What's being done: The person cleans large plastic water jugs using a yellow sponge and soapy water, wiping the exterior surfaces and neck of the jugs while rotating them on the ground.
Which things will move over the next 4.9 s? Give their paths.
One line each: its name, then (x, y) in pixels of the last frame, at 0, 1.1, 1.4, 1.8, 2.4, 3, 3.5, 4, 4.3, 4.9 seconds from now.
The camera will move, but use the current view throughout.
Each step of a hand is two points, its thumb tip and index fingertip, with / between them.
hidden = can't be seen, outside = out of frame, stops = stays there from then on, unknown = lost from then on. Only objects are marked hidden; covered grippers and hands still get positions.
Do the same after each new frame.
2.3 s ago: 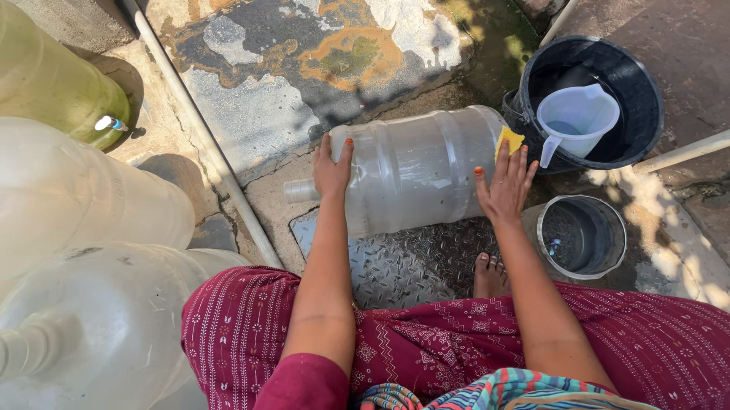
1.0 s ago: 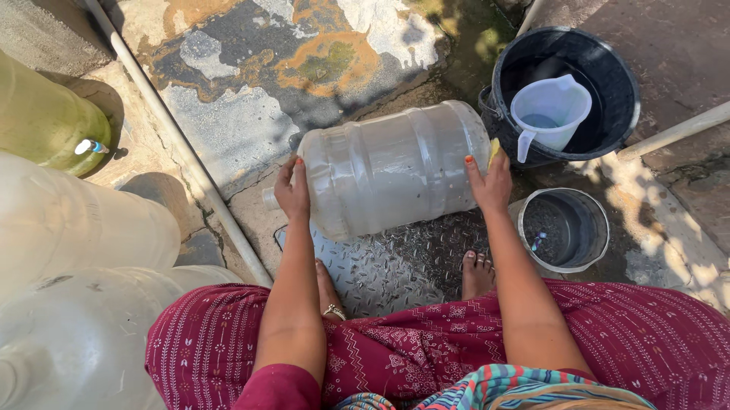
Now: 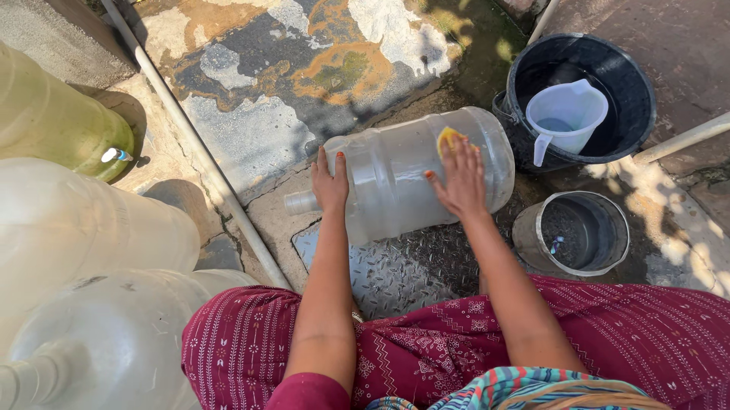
yellow sponge: (448, 140) (518, 148) (434, 131) (498, 124) (497, 141) (520, 135) (451, 132) (360, 172) (516, 136) (514, 132)
left hand: (340, 156)/(319, 148) (349, 165)/(322, 157) (351, 157)/(322, 155) (351, 150)/(322, 149) (350, 147)/(322, 147) (362, 164)/(353, 141) (355, 157)/(350, 141) (345, 155)/(349, 140) (348, 165)/(343, 137) (349, 162)/(321, 156)
right hand: (427, 172)/(446, 137) (491, 139)/(514, 148) (405, 167)/(428, 134) (474, 148)/(498, 125) (462, 170)/(494, 140) (484, 138)/(521, 130) (423, 167)/(447, 132) (341, 225)/(351, 180) (482, 155)/(517, 137) (469, 139)/(509, 130)

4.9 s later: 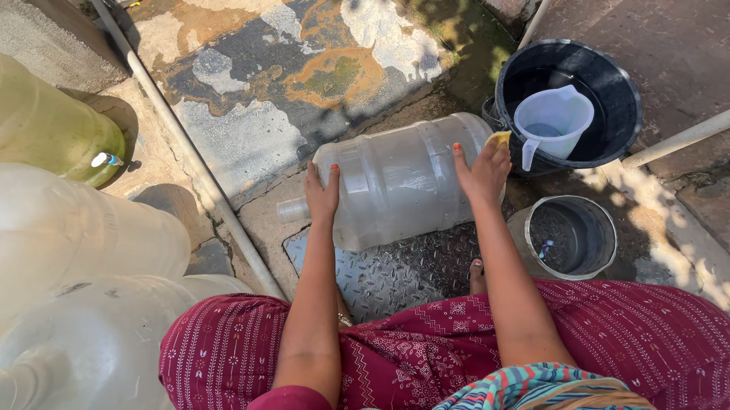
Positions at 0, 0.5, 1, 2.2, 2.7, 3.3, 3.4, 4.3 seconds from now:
large clear plastic water jug: (399, 184) (399, 179) (403, 177) (404, 174) (408, 170) (410, 181) (413, 184) (416, 180)
yellow sponge: (500, 140) (454, 152) (367, 193) (487, 130) (369, 181) (512, 165) (515, 153) (379, 150)
left hand: (336, 169)/(308, 163) (335, 162)/(310, 156) (334, 159)/(310, 153) (337, 159)/(314, 152) (338, 156)/(315, 150) (343, 178)/(316, 167) (349, 174)/(319, 163) (338, 172)/(323, 162)
right hand: (454, 147)/(495, 137) (458, 159)/(464, 139) (363, 229)/(363, 196) (453, 153)/(479, 131) (362, 228)/(364, 186) (486, 157)/(507, 168) (481, 153)/(517, 151) (362, 181)/(368, 155)

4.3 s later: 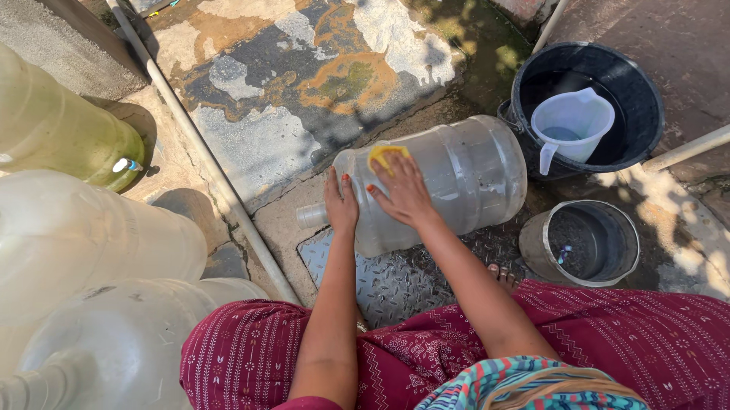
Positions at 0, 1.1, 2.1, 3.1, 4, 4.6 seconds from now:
yellow sponge: (388, 157) (529, 170) (499, 152) (364, 197) (431, 155) (473, 152)
right hand: (371, 188)/(377, 162) (503, 172)/(528, 163) (488, 158)/(490, 153) (366, 213)/(360, 196) (417, 173)/(425, 149) (454, 169)/(468, 149)

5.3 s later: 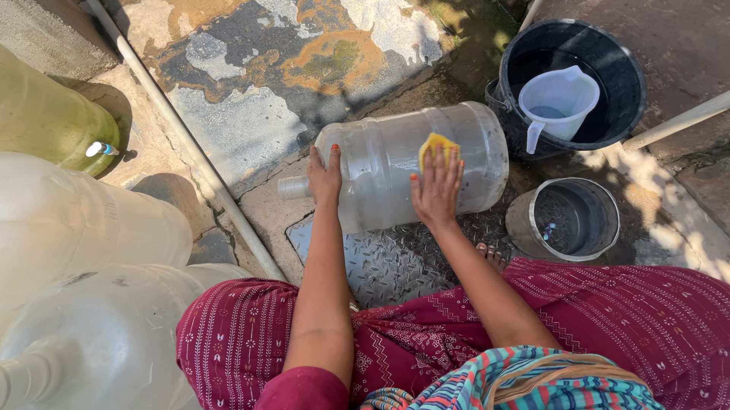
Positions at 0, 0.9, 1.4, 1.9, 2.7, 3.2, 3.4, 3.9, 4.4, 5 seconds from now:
yellow sponge: (437, 149) (349, 160) (355, 193) (361, 183) (515, 149) (369, 133) (366, 191) (367, 129) (379, 126) (416, 132)
left hand: (337, 150)/(311, 149) (339, 155)/(315, 148) (341, 155)/(317, 147) (340, 148)/(316, 143) (328, 179)/(313, 175) (342, 166)/(323, 143) (344, 158)/(326, 136) stops
right hand: (414, 173)/(432, 146) (353, 155)/(353, 154) (361, 188)/(357, 187) (366, 206)/(357, 183) (486, 137)/(512, 149) (366, 151)/(366, 131) (372, 208)/(359, 192) (372, 145)/(366, 138) (382, 138)/(380, 131) (396, 164)/(413, 142)

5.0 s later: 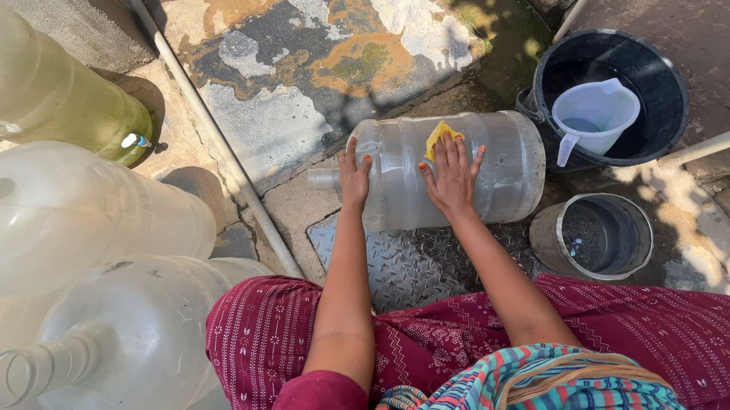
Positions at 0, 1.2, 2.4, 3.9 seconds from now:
yellow sponge: (441, 139) (384, 163) (385, 166) (530, 184)
left hand: (367, 160)/(352, 140) (367, 163)/(344, 152) (368, 158)/(347, 149) (315, 155)/(311, 155)
right hand: (420, 170)/(437, 149) (383, 175)/(387, 162) (381, 201)/(379, 172) (561, 157)/(520, 168)

